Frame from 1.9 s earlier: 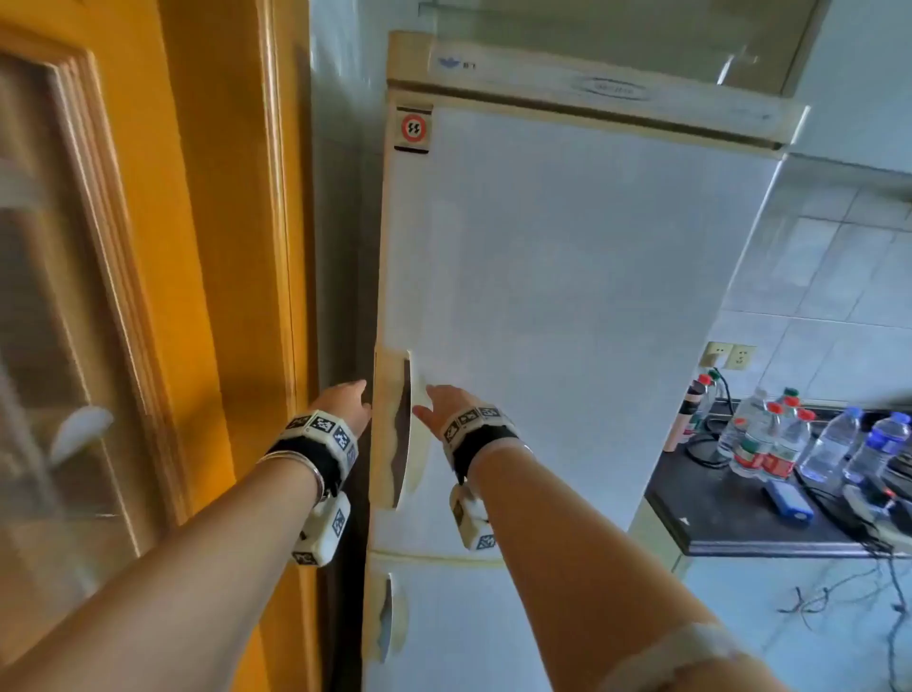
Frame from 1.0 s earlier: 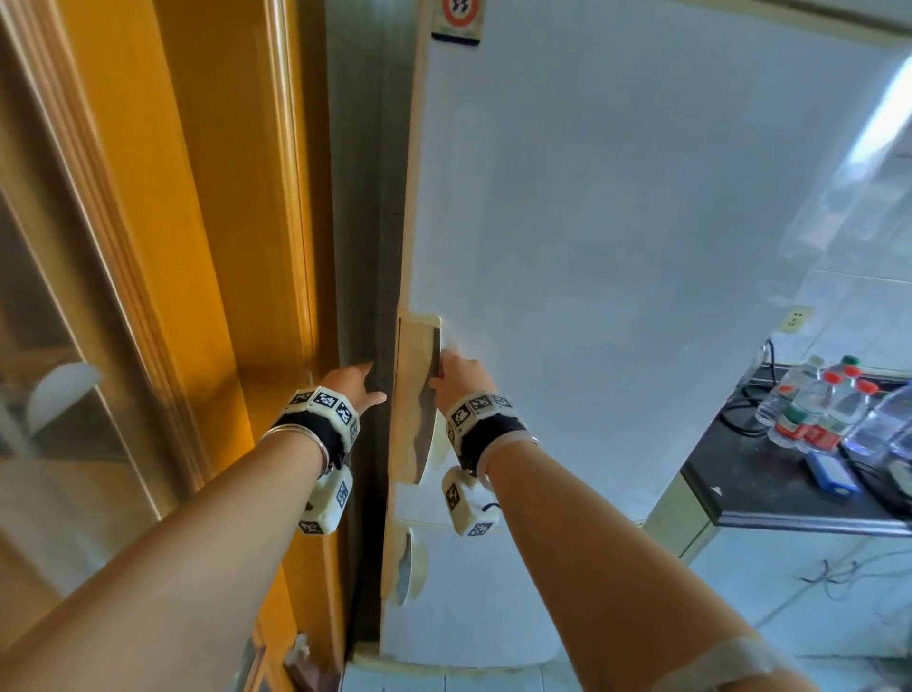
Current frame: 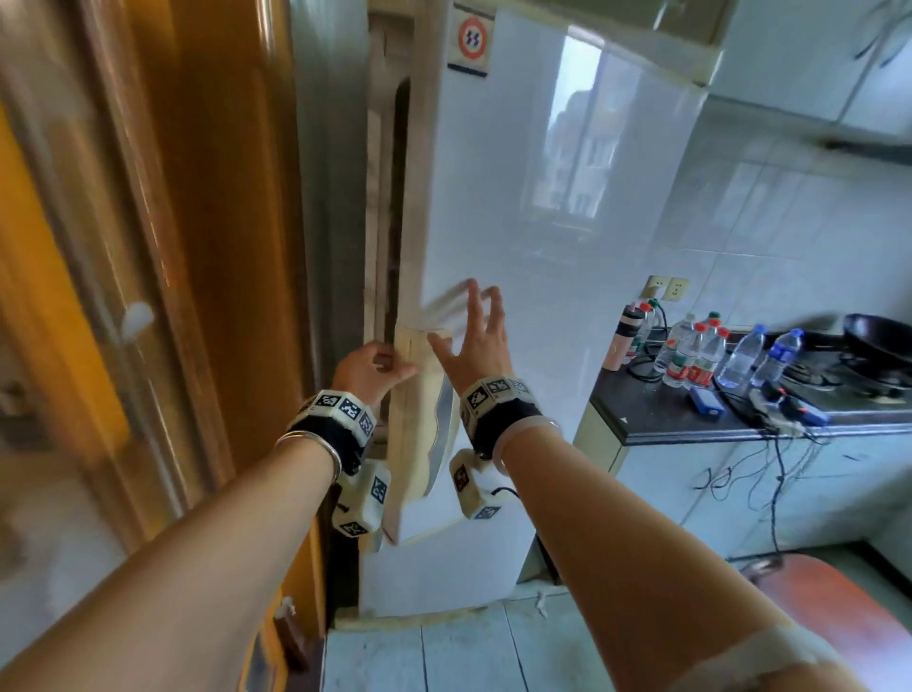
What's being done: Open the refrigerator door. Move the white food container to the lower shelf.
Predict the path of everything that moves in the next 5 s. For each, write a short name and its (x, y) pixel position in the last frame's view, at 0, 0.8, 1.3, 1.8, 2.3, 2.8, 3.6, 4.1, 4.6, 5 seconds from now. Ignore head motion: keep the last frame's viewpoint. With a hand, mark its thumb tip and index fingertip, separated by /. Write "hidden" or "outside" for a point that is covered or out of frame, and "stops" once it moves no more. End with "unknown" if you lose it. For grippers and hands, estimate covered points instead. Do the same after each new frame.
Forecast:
white refrigerator door: (527, 264) (616, 330) (733, 346) (746, 336) (657, 256) stops
left hand: (419, 367)/(401, 353) (517, 458)/(509, 441) (644, 500)/(632, 473) (649, 500)/(638, 477) (515, 459)/(512, 438) (450, 395)/(449, 381) (448, 235)/(445, 227) (419, 227)/(412, 228) (421, 236)/(415, 231) (425, 234)/(414, 232)
right hand: (426, 338)/(469, 280) (638, 430)/(712, 367) outside outside (606, 441)/(611, 407) (489, 401)/(499, 384) (484, 247)/(492, 243) (475, 246)/(481, 234) (486, 233)/(490, 229) (484, 235)/(494, 233)

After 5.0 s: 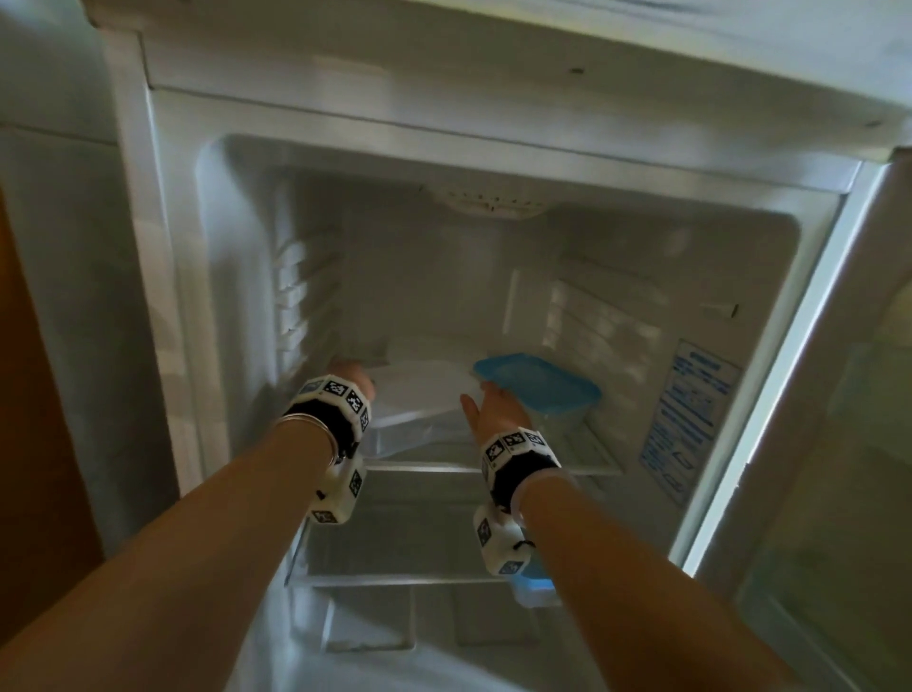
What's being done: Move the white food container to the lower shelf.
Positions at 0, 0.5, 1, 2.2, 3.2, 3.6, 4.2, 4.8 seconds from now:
larger white-lidded food container: (416, 399) (398, 391) (404, 393) (399, 461) (403, 601) (387, 532) (371, 515) (363, 518)
left hand: (363, 390)/(351, 382) (342, 380)/(338, 377) (342, 383)/(332, 376) (332, 446)/(327, 447) (334, 580)/(336, 584) (331, 530)/(331, 530) (325, 515)/(320, 499) (319, 518)/(321, 500)
right hand: (463, 394)/(484, 383) (420, 397)/(457, 374) (434, 390)/(453, 366) (450, 443)/(456, 422) (462, 585)/(472, 562) (427, 525)/(436, 501) (398, 510)/(416, 484) (384, 514)/(410, 487)

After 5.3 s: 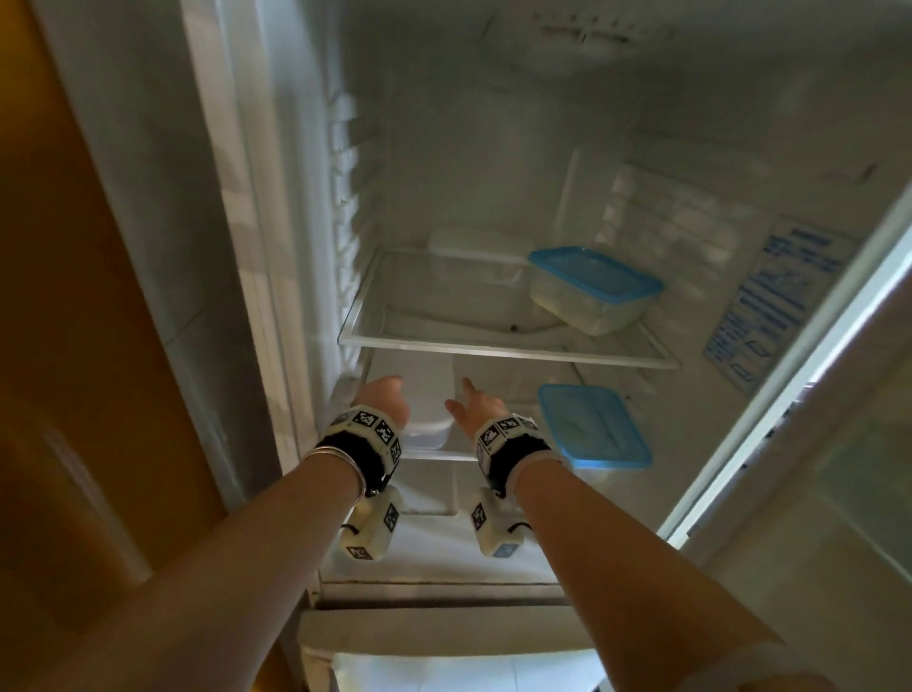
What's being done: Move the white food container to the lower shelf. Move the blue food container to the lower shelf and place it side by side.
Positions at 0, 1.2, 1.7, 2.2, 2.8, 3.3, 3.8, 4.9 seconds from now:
smaller white-lidded food container: (479, 251) (479, 251) (479, 251) (479, 251) (479, 251) (479, 251) (471, 252) (460, 265)
blue-lidded food container: (593, 288) (588, 279) (586, 283) (598, 292) (587, 290) (619, 301) stops
left hand: (394, 398)/(394, 377) (582, 259)/(543, 253) (563, 267)/(539, 265) (575, 277)/(575, 288) (551, 267)/(540, 248) (456, 274)/(455, 245) (439, 275)/(439, 245) (435, 255)/(408, 252)
right hand: (450, 399)/(469, 378) (625, 262)/(633, 272) (632, 273)/(634, 271) (641, 293)/(645, 304) (619, 259)/(622, 276) (498, 283)/(520, 250) (496, 262)/(515, 249) (488, 269)/(500, 266)

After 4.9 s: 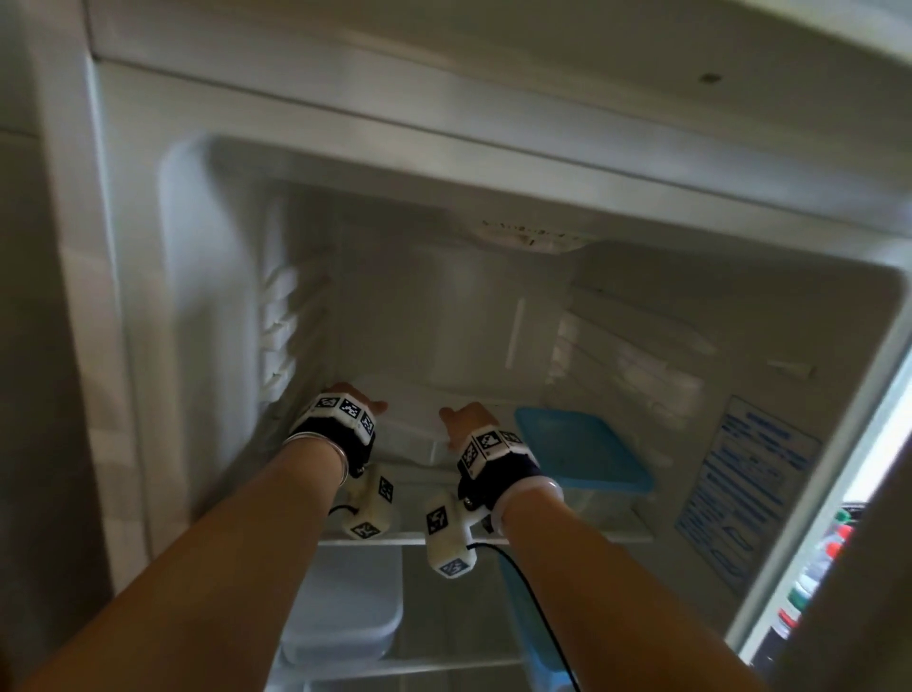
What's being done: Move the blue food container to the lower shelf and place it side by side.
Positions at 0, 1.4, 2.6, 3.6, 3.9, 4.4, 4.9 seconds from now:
smaller white-lidded food container: (410, 418) (412, 463) outside (367, 572) (358, 563) (355, 569) (349, 550)
left hand: (382, 407)/(353, 401) (403, 461)/(353, 454) outside/(376, 659) (324, 588)/(317, 567) (325, 562)/(304, 534) (319, 565)/(294, 531) (335, 587)/(307, 544)
right hand: (441, 426)/(454, 417) (449, 458)/(462, 456) outside/(505, 662) (420, 580)/(426, 539) (403, 563)/(416, 535) (385, 566)/(406, 536) (406, 575)/(428, 547)

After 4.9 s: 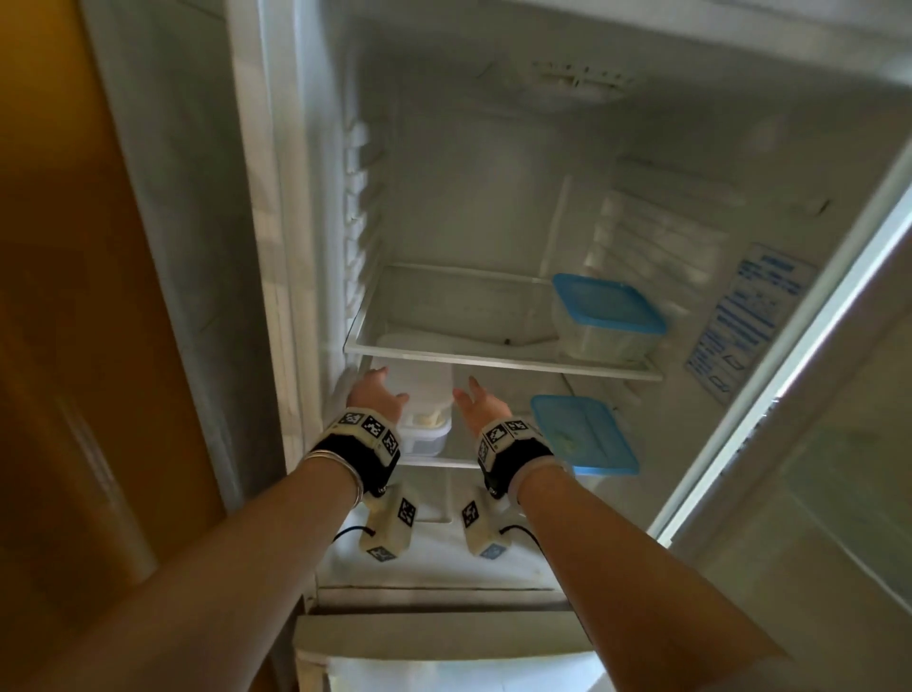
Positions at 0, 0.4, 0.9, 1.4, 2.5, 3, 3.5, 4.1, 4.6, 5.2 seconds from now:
blue-lidded food container: (607, 318) (607, 318) (607, 318) (600, 311) (543, 322) (537, 385) (513, 444) (496, 440) (493, 434) (490, 435)
left hand: (402, 391)/(379, 365) (463, 380)/(446, 359) (572, 324)/(542, 312) (583, 303)/(563, 316) (507, 324)/(505, 332) (497, 380)/(491, 386) (472, 447)/(470, 452) (462, 443)/(467, 446) (460, 438)/(463, 440) (463, 450)/(457, 420)
right hand: (455, 388)/(471, 377) (500, 384)/(507, 384) (635, 320)/(640, 326) (640, 318)/(654, 324) (597, 323)/(596, 322) (583, 390)/(579, 391) (552, 456)/(562, 451) (539, 441)/(553, 443) (513, 440)/(539, 428) (511, 462)/(526, 450)

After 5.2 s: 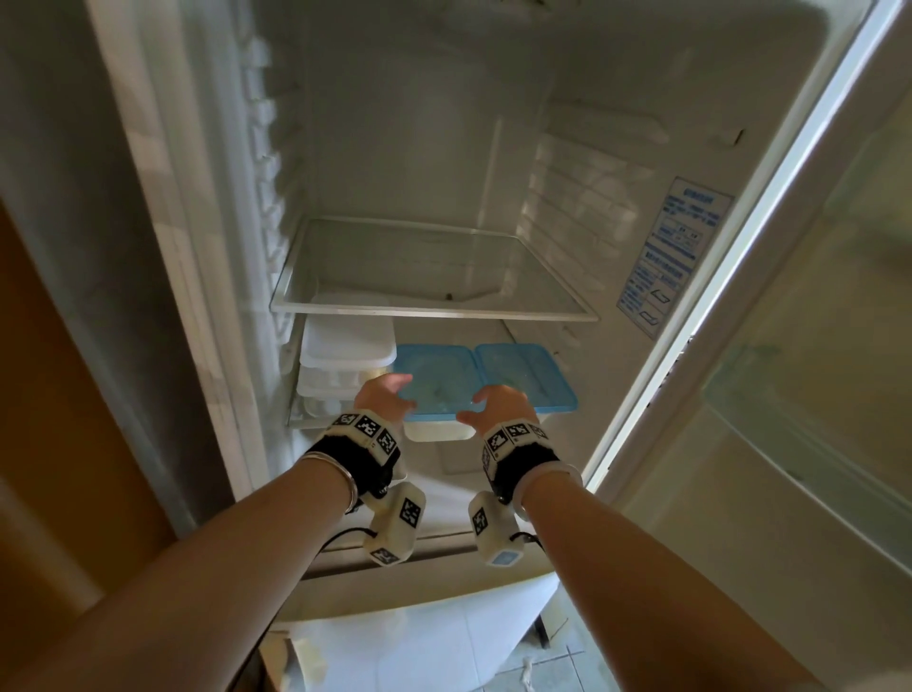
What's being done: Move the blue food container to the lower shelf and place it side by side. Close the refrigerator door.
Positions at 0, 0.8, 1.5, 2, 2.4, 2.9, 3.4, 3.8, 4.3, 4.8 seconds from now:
blue-lidded food container: (437, 388) (433, 369) stops
blue-lidded food container: (527, 380) (527, 380) (531, 370) (526, 374) (515, 361) stops
left hand: (411, 405)/(403, 376) (411, 395)/(422, 372) (452, 394)/(451, 374) (469, 374)/(462, 372) (451, 376)/(445, 361) (451, 376)/(447, 360) (456, 367)/(441, 356) (448, 435)/(436, 412) (475, 654)/(458, 594) outside
right hand: (460, 411)/(474, 399) (449, 397)/(449, 369) (490, 389)/(499, 371) (512, 409)/(516, 380) (505, 391)/(508, 366) (505, 389)/(508, 363) (502, 384)/(506, 364) (504, 447)/(507, 420) (554, 689)/(553, 624) outside

